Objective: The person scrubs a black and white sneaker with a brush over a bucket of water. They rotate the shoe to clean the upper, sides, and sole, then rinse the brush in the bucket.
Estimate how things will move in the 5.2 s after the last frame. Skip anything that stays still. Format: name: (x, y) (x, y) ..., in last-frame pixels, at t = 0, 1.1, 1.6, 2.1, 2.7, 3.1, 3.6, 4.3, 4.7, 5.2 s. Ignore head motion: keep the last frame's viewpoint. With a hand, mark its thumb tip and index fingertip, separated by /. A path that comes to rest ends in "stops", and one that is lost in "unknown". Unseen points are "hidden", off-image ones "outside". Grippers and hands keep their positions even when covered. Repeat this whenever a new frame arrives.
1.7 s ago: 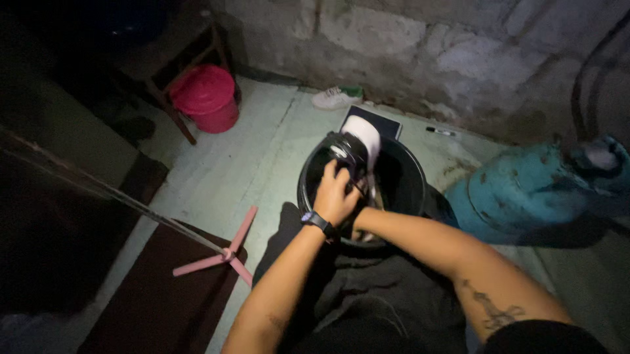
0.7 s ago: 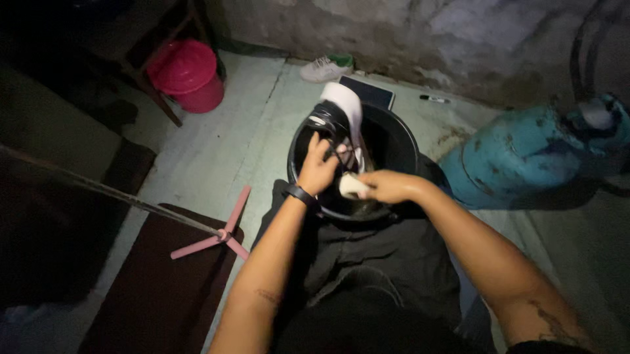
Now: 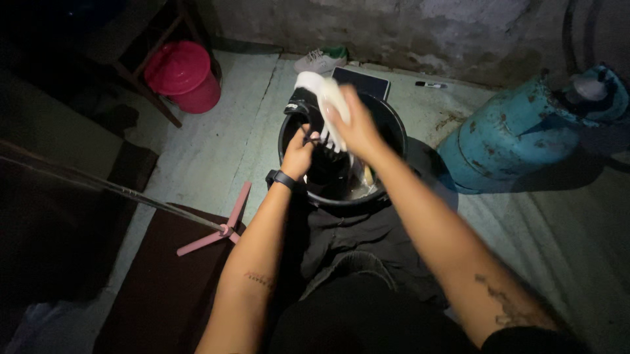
black and white sneaker: (317, 120) (317, 120) (321, 125) (323, 129) (322, 136) (321, 123) (318, 122) (321, 124) (325, 132) (320, 124)
white scrub brush with pink bristles: (334, 102) (337, 150) (341, 114) (353, 153) (339, 87) (336, 154) (342, 129) (339, 160) (346, 87) (338, 150)
right hand: (330, 111)/(337, 94) (333, 153)/(343, 126) (335, 127)/(341, 114) (348, 153)/(354, 144) (332, 101)/(344, 88) (334, 159)/(341, 147) (338, 139)/(345, 131) (335, 168)/(342, 161) (339, 104)/(348, 94) (339, 160)/(341, 144)

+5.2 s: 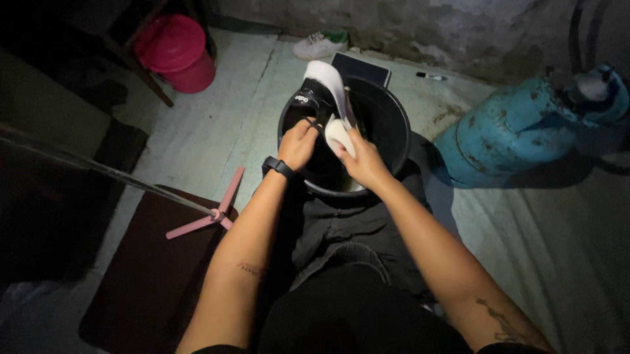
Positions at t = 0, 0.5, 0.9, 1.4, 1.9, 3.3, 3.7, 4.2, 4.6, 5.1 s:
black and white sneaker: (323, 110) (325, 121) (319, 114) (324, 114) (317, 110) (360, 117) (351, 141) (354, 136) (350, 138) (347, 137)
white scrub brush with pink bristles: (340, 139) (353, 94) (341, 105) (358, 141) (339, 99) (410, 96) (378, 106) (390, 107) (381, 109) (374, 109)
left hand: (316, 126)/(318, 123) (316, 124)/(317, 121) (313, 125)/(314, 122) (318, 124)/(318, 119) (326, 132)/(323, 122) (295, 119)/(291, 119) (328, 156)/(339, 131) (311, 138)/(309, 151) (329, 131)/(337, 131) (327, 129)/(323, 127)
right hand: (340, 150)/(343, 132) (347, 108)/(353, 96) (340, 110)/(344, 100) (353, 144)/(361, 136) (336, 110)/(343, 97) (385, 100)/(393, 99) (359, 118)/(371, 119) (370, 116)/(377, 116) (363, 120)/(373, 120) (355, 126)/(369, 110)

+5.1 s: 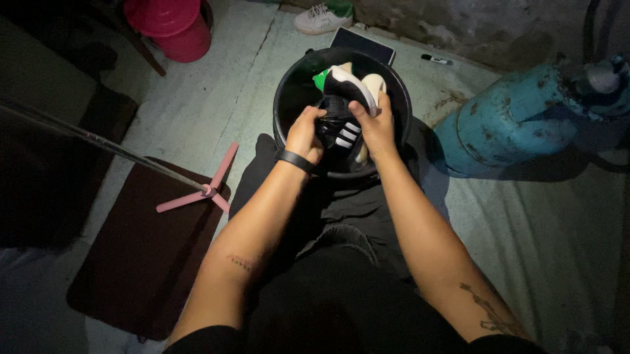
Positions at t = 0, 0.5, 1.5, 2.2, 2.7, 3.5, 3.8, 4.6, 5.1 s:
black and white sneaker: (344, 116) (345, 86) (343, 88) (338, 92) (339, 95) (340, 92) (343, 108) (345, 105) (337, 101)
white scrub brush with pink bristles: (374, 87) (401, 76) (383, 61) (375, 57) (370, 65) (383, 64) (367, 68) (372, 62) (371, 62)
left hand: (324, 106)/(320, 104) (332, 82)/(310, 72) (350, 97)/(334, 70) (337, 94)/(313, 96) (346, 105)/(325, 85) (336, 101)/(319, 99) (343, 104)/(334, 93) (336, 100)/(334, 98) (330, 97)/(316, 98)
right hand: (352, 104)/(368, 89) (366, 86)/(379, 76) (352, 96)/(354, 87) (346, 89)/(347, 83) (347, 103)/(350, 91) (347, 83)/(351, 77) (353, 98)/(344, 87) (357, 101)/(352, 94) (346, 94)/(344, 88)

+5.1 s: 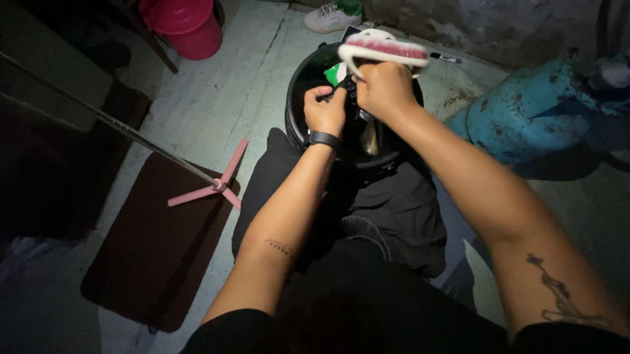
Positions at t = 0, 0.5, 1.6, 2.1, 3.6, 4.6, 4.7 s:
black and white sneaker: (349, 93) (357, 99) (361, 98) (359, 106) (364, 91) (342, 97) (343, 94)
white scrub brush with pink bristles: (384, 53) (380, 48) (386, 38) (390, 48) (388, 25) (381, 108) (384, 107)
left hand: (342, 90)/(328, 90) (348, 97)/(344, 81) (352, 91)/(348, 87) (345, 97)/(349, 91) (369, 103)/(351, 82) (322, 88)/(331, 95) (325, 84)/(333, 91)
right hand: (359, 85)/(357, 79) (371, 87)/(364, 78) (360, 80)/(363, 75) (360, 93)/(371, 88) (362, 63)/(365, 56) (340, 121)/(352, 104) (340, 120)/(354, 99)

